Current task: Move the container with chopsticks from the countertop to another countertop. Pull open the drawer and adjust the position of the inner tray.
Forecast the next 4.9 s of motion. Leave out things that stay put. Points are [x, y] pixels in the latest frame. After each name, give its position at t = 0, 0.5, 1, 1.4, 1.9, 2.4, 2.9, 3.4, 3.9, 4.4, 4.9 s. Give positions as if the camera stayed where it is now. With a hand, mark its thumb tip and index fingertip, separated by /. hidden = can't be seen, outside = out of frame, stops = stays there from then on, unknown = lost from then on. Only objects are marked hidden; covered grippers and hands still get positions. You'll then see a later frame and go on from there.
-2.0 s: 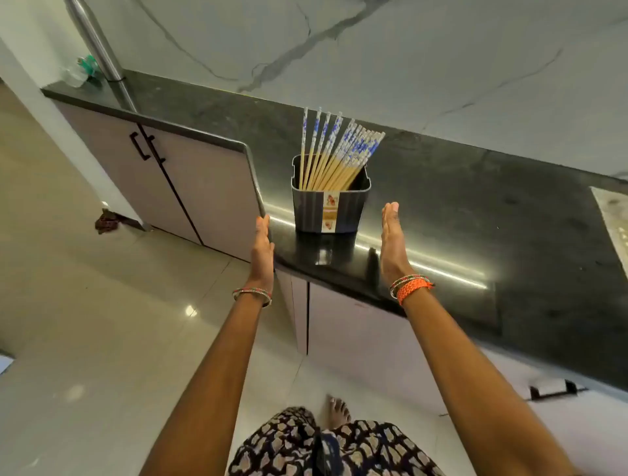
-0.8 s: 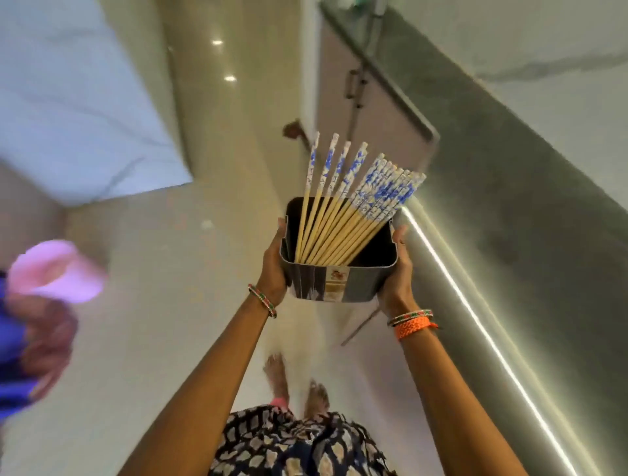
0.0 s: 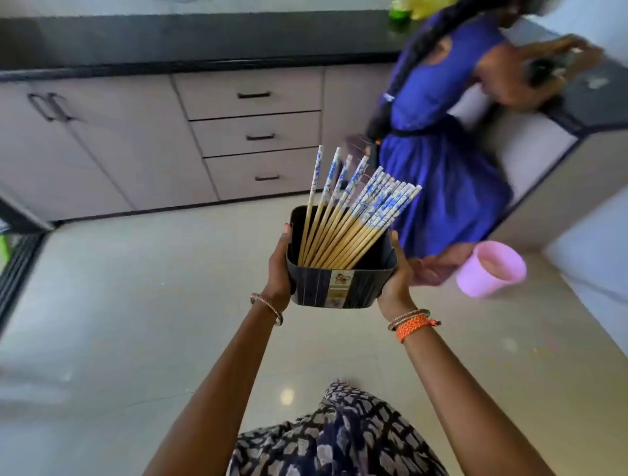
dark ribbed chopstick container: [339, 273] [269, 147] [249, 81] [242, 45] [242, 24] stops
kitchen drawer with beige ribbed front: [252, 93] [252, 93] [252, 93] [252, 93] [252, 93] [252, 93] [252, 93] [250, 96] [248, 90] [252, 113] [258, 142]
left hand: [288, 228]/[319, 230] [227, 125]/[242, 123] [216, 58]/[228, 54] [214, 27]/[222, 25] [218, 11]/[225, 7] [202, 30]/[205, 24] [224, 76]/[231, 69] [227, 64]/[232, 59] [235, 82]/[235, 84] [239, 107]/[239, 110] [242, 135]/[243, 136]
right hand: [388, 235]/[366, 224] [297, 117]/[279, 115] [270, 56]/[262, 62] [263, 27]/[255, 24] [256, 5]/[249, 1] [265, 20]/[271, 19] [246, 89]/[246, 81] [243, 94]/[247, 103] [249, 85]/[247, 86] [251, 104]/[249, 107] [256, 134]/[252, 138]

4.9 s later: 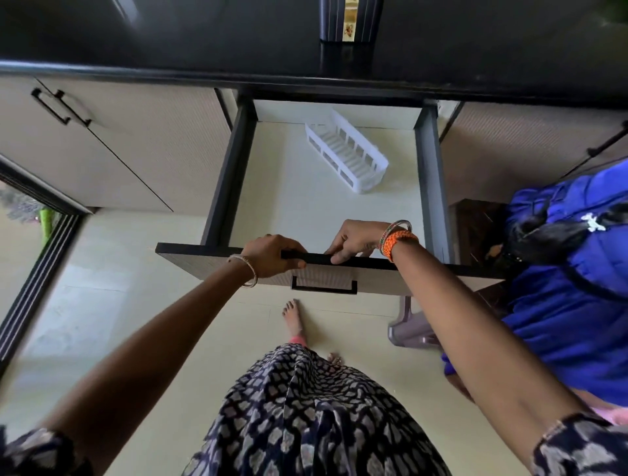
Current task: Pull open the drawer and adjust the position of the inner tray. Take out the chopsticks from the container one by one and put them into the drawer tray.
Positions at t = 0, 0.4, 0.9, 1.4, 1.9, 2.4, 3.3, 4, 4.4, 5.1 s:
white slotted plastic tray: [346, 152] [346, 152] [346, 144] [329, 209] [325, 231] stops
left hand: [305, 262]/[307, 254] [296, 189]/[295, 185] [309, 147]/[325, 135] [306, 215]/[304, 216] [301, 242]/[298, 238] [313, 163]/[311, 166] outside [337, 3]/outside [341, 9]/[346, 5] outside
right hand: [328, 262]/[322, 255] [350, 187]/[357, 192] [350, 170]/[348, 167] [372, 223]/[359, 224] [368, 238]/[348, 236] [363, 158]/[361, 156] outside outside outside outside

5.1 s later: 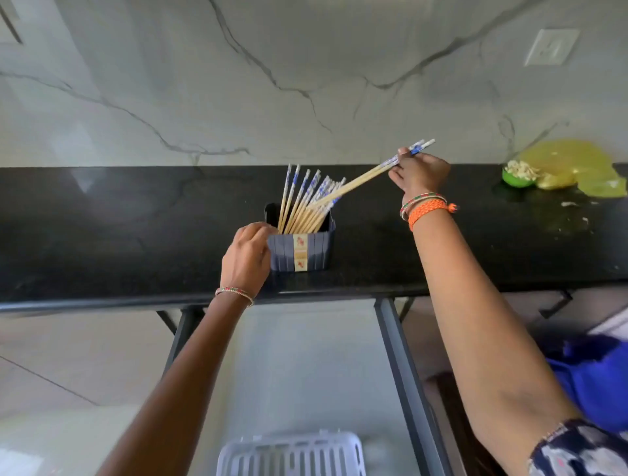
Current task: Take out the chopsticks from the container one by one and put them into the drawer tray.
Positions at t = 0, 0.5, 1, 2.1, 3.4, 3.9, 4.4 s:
pair of blue-patterned wooden chopsticks: [371, 174] [315, 454] outside outside stops
pair of blue-patterned wooden chopsticks: hidden hidden hidden hidden [325, 212] [355, 185] [312, 367]
left hand: [263, 242]/[274, 230] [236, 459]/[225, 457] [221, 463]/[224, 459] [230, 420]/[232, 411] [279, 239]/[282, 234] [269, 236]/[277, 220] [228, 376]/[243, 363]
right hand: [397, 151]/[395, 156] [358, 430]/[359, 437] [330, 454]/[329, 462] [311, 422]/[307, 414] [332, 186]/[335, 199] [383, 148]/[380, 159] [360, 360]/[362, 364]

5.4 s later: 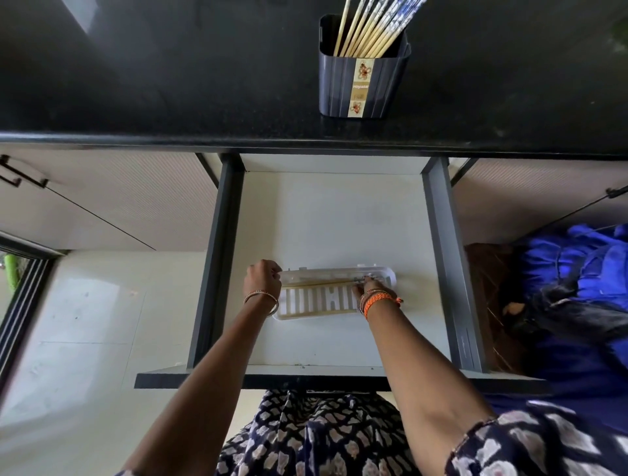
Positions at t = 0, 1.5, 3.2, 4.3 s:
pair of blue-patterned wooden chopsticks: hidden [396, 28] [331, 286] hidden
left hand: [271, 276]/[281, 271] [331, 62]/[334, 52] [267, 282]/[265, 265] [340, 51]/[339, 34]
right hand: [367, 278]/[373, 284] outside/[411, 13] [355, 279]/[353, 278] [417, 0]/[418, 24]

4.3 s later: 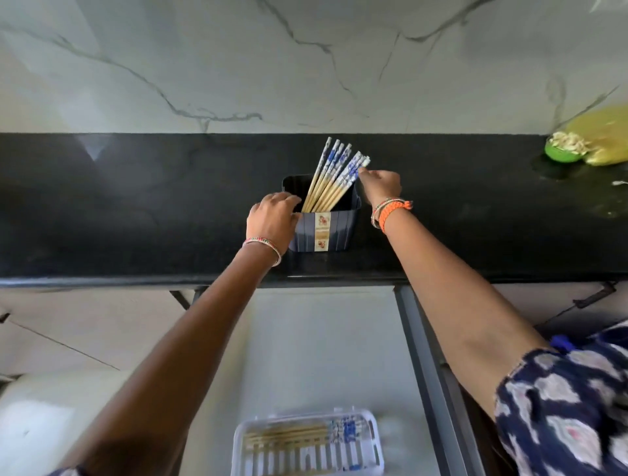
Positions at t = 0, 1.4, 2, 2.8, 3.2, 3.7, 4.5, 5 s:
pair of blue-patterned wooden chopsticks: [342, 191] [326, 413] [308, 443] hidden hidden hidden hidden hidden
pair of blue-patterned wooden chopsticks: hidden hidden hidden hidden hidden [340, 188] [360, 277] [306, 443]
left hand: [297, 211]/[297, 197] [223, 410]/[236, 402] [239, 446]/[235, 450] [239, 388]/[249, 377] [288, 233]/[288, 204] [285, 219]/[288, 199] [250, 325]/[259, 306] [239, 447]/[240, 425]
right hand: [360, 169]/[363, 187] [368, 390]/[370, 401] [353, 437]/[351, 427] [320, 373]/[318, 374] [374, 190]/[368, 187] [354, 164]/[356, 174] [419, 271]/[417, 277] [353, 438]/[353, 430]

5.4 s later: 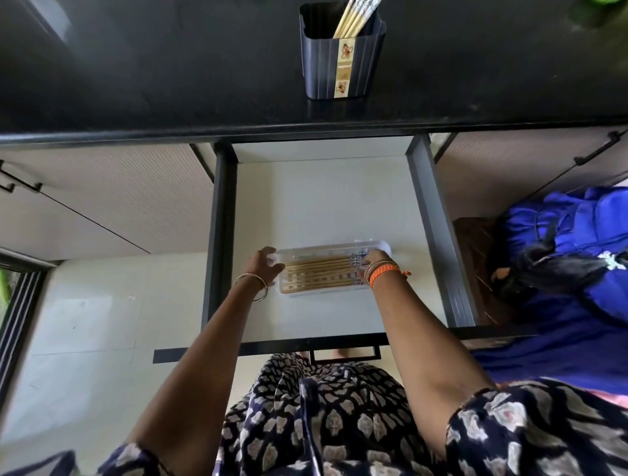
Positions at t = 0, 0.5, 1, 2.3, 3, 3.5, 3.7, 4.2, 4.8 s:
pair of blue-patterned wooden chopsticks: hidden hidden [362, 21] [368, 222] [334, 267] [335, 261] [332, 260] [336, 259] hidden
left hand: [281, 268]/[276, 254] [322, 139]/[312, 124] [327, 22]/[315, 6] [286, 224]/[284, 217] [276, 263]/[281, 252] [278, 265]/[285, 251] [273, 266]/[283, 253] [268, 270]/[280, 256] [279, 217]/[291, 202]

